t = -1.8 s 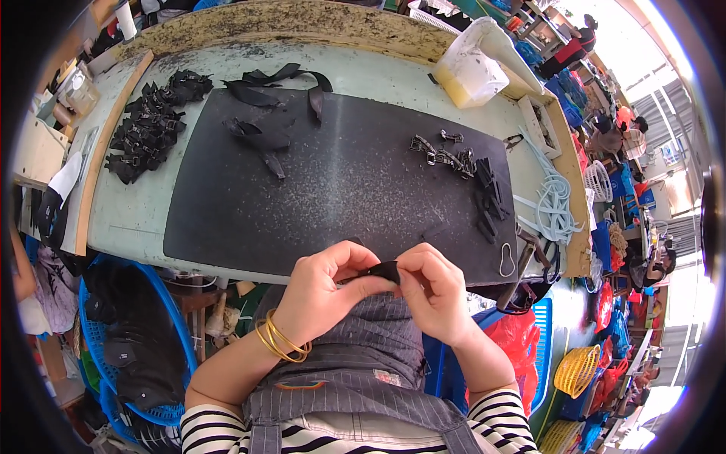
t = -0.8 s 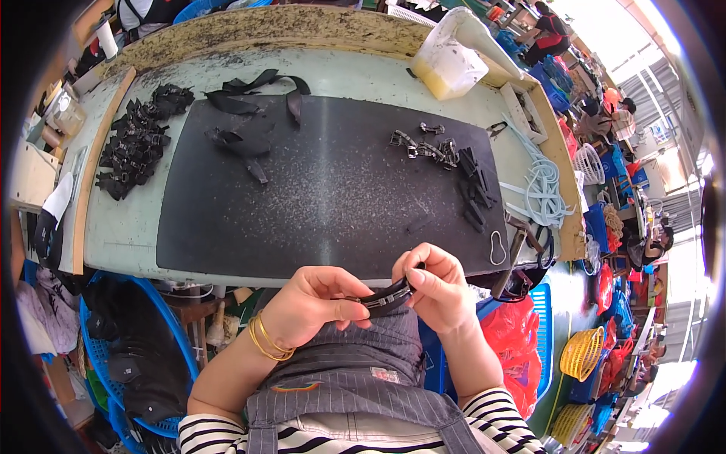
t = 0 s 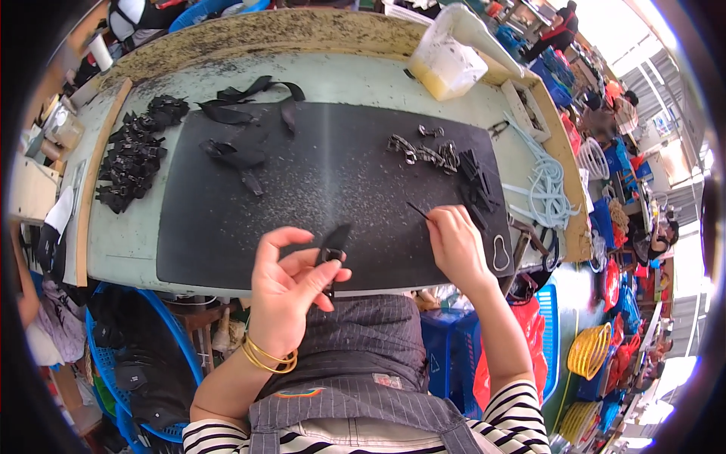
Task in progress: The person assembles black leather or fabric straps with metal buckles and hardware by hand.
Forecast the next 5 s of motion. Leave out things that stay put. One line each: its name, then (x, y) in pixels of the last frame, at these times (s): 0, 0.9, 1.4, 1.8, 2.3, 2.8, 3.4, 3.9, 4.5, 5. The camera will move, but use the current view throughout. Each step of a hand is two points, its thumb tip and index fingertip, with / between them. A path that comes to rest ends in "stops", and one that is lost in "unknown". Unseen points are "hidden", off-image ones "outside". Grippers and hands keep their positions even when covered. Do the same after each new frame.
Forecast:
black strap with metal buckle: (332, 252) (362, 255) (349, 278) (352, 275) (359, 276) (361, 277) (369, 287) (174, 195) hidden hidden
thin black loop strip: (419, 211) (355, 258) hidden hidden hidden hidden hidden hidden hidden hidden
curved black strap: (290, 104) (290, 104) (290, 104) (290, 104) (290, 104) (290, 104) (290, 104) (290, 104) (308, 100) (291, 67)
bunch of black straps: (231, 104) (231, 104) (231, 104) (231, 104) (231, 104) (231, 104) (231, 104) (231, 104) (231, 104) (252, 111)
left hand: (328, 266)/(315, 237) (355, 278)/(354, 258) (365, 288)/(363, 269) (361, 288)/(361, 274) (346, 295)/(347, 281) (369, 286)/(367, 274) (372, 307)/(367, 280) (142, 181)/(136, 178) (215, 107)/(212, 90) (242, 119)/(252, 109)
right hand: (432, 229)/(433, 220) (381, 292)/(375, 272) (384, 278)/(386, 266) (383, 282)/(383, 271) (381, 271)/(375, 258) (379, 288)/(382, 280) (388, 268)/(386, 265) (258, 244)/(257, 233) (289, 104)/(306, 92) (304, 82)/(308, 71)

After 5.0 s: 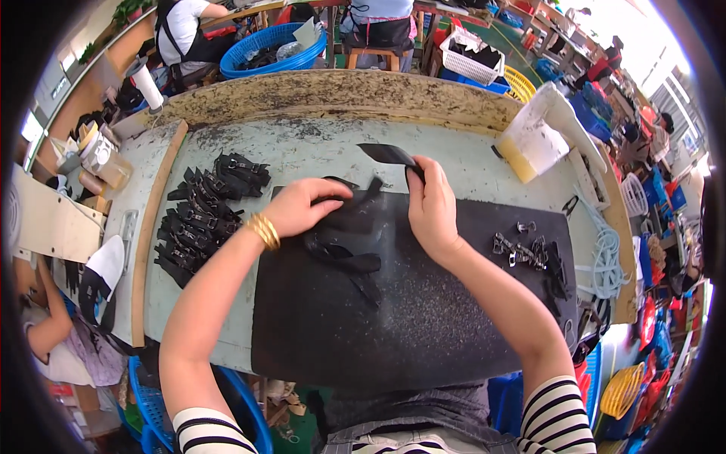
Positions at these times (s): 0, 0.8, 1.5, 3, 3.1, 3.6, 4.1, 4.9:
bunch of black straps: (352, 202) (312, 181) (333, 231) stops
thin black loop strip: hidden hidden hidden (517, 344) (525, 336) (524, 321) (532, 315) (571, 307)
left hand: (336, 207)/(348, 196) (300, 184)/(300, 171) (479, 342)/(485, 327) (516, 347)/(514, 343) (511, 344)/(511, 339) (521, 329)/(520, 322) (521, 324)/(519, 312) (517, 320)/(516, 306)
right hand: (410, 176)/(415, 163) (430, 373)/(413, 345) (554, 315)/(558, 307) (522, 343)/(515, 341) (528, 338)/(521, 335) (523, 331)/(525, 326) (534, 322)/(537, 316) (567, 314)/(573, 307)

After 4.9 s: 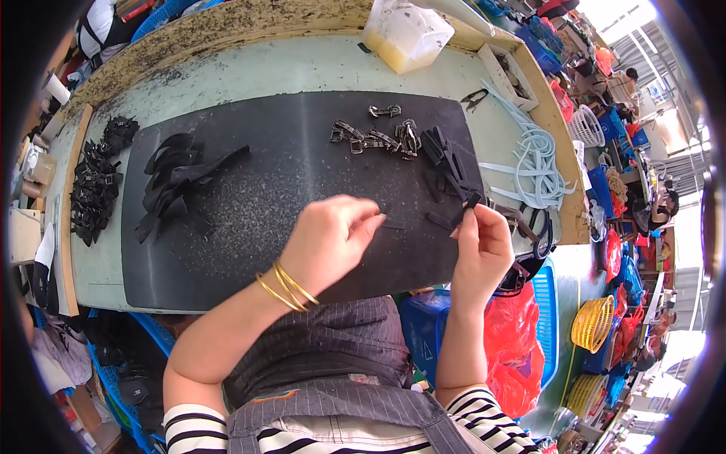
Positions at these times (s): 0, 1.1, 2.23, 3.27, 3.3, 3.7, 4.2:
thin black loop strip: (467, 208) (294, 141) (210, 271) (251, 312) (251, 314) hidden hidden
black strap with pointed end: (218, 166) (218, 166) (209, 168) (283, 231) (286, 231) (303, 282) (301, 287)
left hand: (377, 224)/(374, 205) (255, 160)/(262, 157) (206, 292)/(199, 268) (245, 324)/(245, 308) (245, 326)/(245, 311) (269, 325)/(267, 312) (271, 316)/(271, 301)
right hand: (463, 218)/(470, 208) (296, 154)/(300, 143) (207, 190)/(204, 183) (301, 266)/(291, 240) (302, 266)/(292, 241) (295, 307)/(288, 279) (290, 302)/(290, 290)

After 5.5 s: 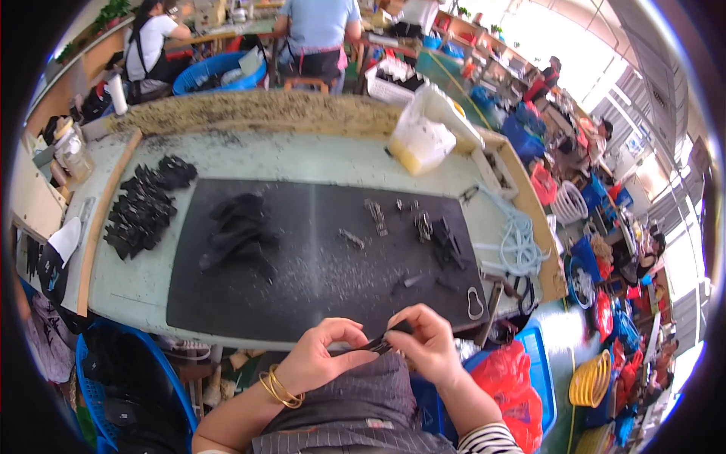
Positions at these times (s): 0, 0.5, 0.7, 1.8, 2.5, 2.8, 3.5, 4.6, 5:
black strap with pointed end: (380, 342) (355, 336) (365, 326) (352, 306) (351, 323) (354, 323) (358, 326) (135, 262) (151, 249)
thin black loop strip: (412, 280) (416, 276) (414, 271) (349, 312) hidden hidden hidden hidden hidden
left hand: (367, 355)/(365, 342) (348, 347)/(342, 334) (344, 335)/(338, 320) (346, 325)/(344, 310) (349, 336)/(347, 325) (341, 336)/(340, 325) (354, 331)/(350, 321) (128, 258)/(117, 260) (130, 241)/(111, 246)
right hand: (391, 336)/(391, 324) (428, 288)/(424, 273) (421, 281)/(420, 271) (366, 315)/(367, 307) (365, 312)/(361, 309) (370, 312)/(364, 307) (368, 335)/(367, 325) (376, 270)/(378, 265) (412, 247)/(416, 244)

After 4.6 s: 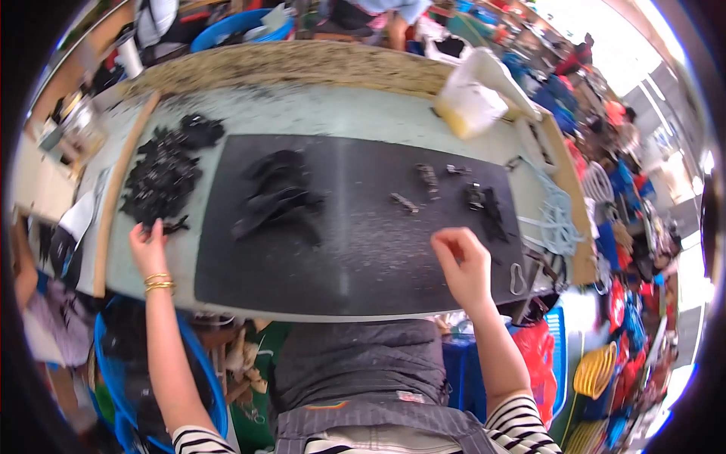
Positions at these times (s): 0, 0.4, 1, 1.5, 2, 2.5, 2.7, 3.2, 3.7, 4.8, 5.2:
black strap with pointed end: (166, 227) (185, 213) stops
thin black loop strip: (470, 256) (470, 256) (482, 255) (434, 270) (402, 269) (337, 266) (345, 264) hidden hidden hidden hidden
metal buckle: (410, 207) (410, 207) (418, 210) (409, 261) (400, 269) (334, 273) (341, 270) hidden hidden hidden hidden
black strap with pointed end: hidden hidden hidden hidden hidden (309, 217) (353, 221) (404, 278) (417, 290) (396, 289) (404, 290)
left hand: (157, 221)/(143, 223) (159, 204)/(137, 210) (410, 215)/(422, 204) (405, 271)/(404, 246) (397, 281)/(394, 263) (327, 282)/(327, 266) (335, 276)/(337, 262) (388, 297)/(386, 280) (407, 304)/(407, 290) (407, 295)/(399, 287) (421, 297)/(415, 284)
right hand: (438, 244)/(440, 239) (473, 222)/(476, 219) (480, 260)/(485, 253) (443, 279)/(449, 271) (413, 279)/(413, 270) (322, 226)/(320, 208) (367, 217)/(365, 213) (425, 274)/(416, 266) (430, 287)/(421, 283) (423, 296)/(423, 285) (441, 284)/(441, 275)

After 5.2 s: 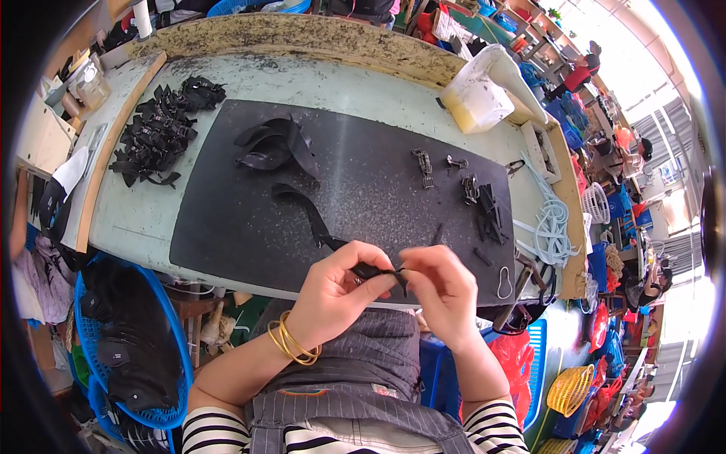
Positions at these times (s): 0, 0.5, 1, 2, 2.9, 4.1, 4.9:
metal buckle: hidden (405, 282) (417, 307) hidden (389, 283) hidden hidden
black strap with pointed end: (374, 271) (407, 275) (419, 297) (388, 278) (392, 272) (390, 282) (388, 284)
thin black loop strip: (437, 234) (437, 234) (437, 234) (415, 284) (396, 282) hidden hidden
left hand: (391, 280)/(386, 266) (386, 294)/(387, 279) (398, 325)/(399, 310) (373, 291)/(368, 273) (381, 293)/(383, 271) (380, 297)/(380, 283) (391, 303)/(389, 273)
right hand: (415, 269)/(415, 259) (428, 267)/(430, 269) (447, 285)/(446, 276) (421, 294)/(431, 287) (403, 299)/(408, 283) (409, 286)/(406, 278) (402, 283)/(403, 280)

